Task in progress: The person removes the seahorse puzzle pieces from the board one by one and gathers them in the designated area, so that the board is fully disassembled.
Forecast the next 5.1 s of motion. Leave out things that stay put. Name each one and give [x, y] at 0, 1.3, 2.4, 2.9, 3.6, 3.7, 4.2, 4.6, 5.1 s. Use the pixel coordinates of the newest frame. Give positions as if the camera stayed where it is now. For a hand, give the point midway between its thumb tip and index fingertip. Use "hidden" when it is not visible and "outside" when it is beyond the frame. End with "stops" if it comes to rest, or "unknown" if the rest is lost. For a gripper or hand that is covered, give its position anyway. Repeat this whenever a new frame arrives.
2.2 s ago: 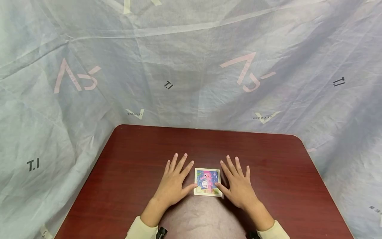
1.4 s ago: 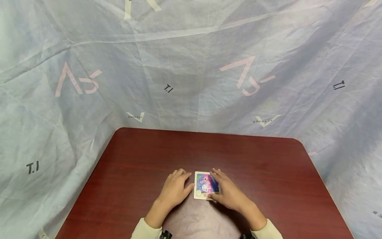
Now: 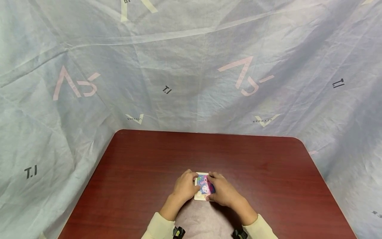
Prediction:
blue-green corner puzzle piece: [201, 179] [200, 178] [200, 176] [200, 176] [192, 176] [190, 176] [184, 177] [178, 176] [173, 177]
left hand: [201, 182] [203, 181] [203, 176] [202, 174] [193, 172] [191, 172] [185, 172] [178, 172] [174, 172]
right hand: [210, 187] [208, 195] [208, 195] [208, 192] [207, 192] [207, 192] [206, 190] [206, 190] [208, 186]

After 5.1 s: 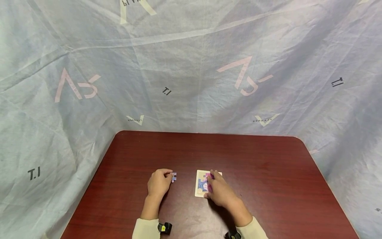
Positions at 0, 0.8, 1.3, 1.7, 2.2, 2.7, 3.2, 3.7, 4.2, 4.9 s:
left hand: [175, 173] [172, 172] [173, 171] [183, 171] [193, 176] [199, 179] [203, 180] [204, 181] stops

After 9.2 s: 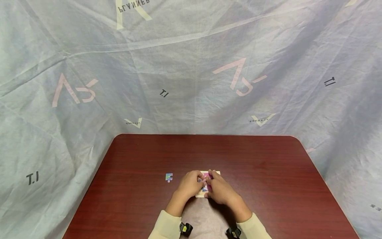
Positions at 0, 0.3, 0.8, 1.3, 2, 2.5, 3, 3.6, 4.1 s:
blue and white edge puzzle piece: [202, 181] [200, 181] [197, 181] [190, 184] [179, 184] [171, 184] [169, 185] stops
left hand: [206, 182] [202, 181] [199, 180] [192, 180] [180, 180] [173, 181] [171, 182] [171, 179] [175, 180]

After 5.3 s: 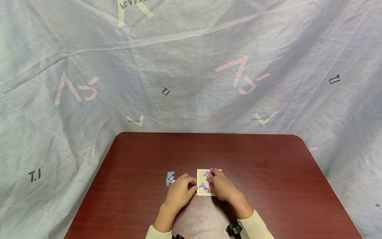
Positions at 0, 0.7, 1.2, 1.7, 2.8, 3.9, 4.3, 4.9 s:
left hand: [198, 185] [205, 187] [206, 189] [206, 189] [207, 190] [206, 187] stops

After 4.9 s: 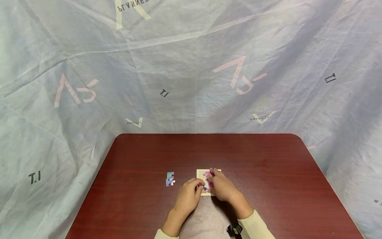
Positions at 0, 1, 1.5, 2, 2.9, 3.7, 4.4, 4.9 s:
blue and yellow corner puzzle piece: [203, 189] [194, 189] [191, 189] [190, 190] [181, 194] [170, 190] [169, 189] hidden
left hand: [205, 186] [197, 184] [194, 184] [192, 185] [182, 190] [168, 185] [168, 185] [178, 185]

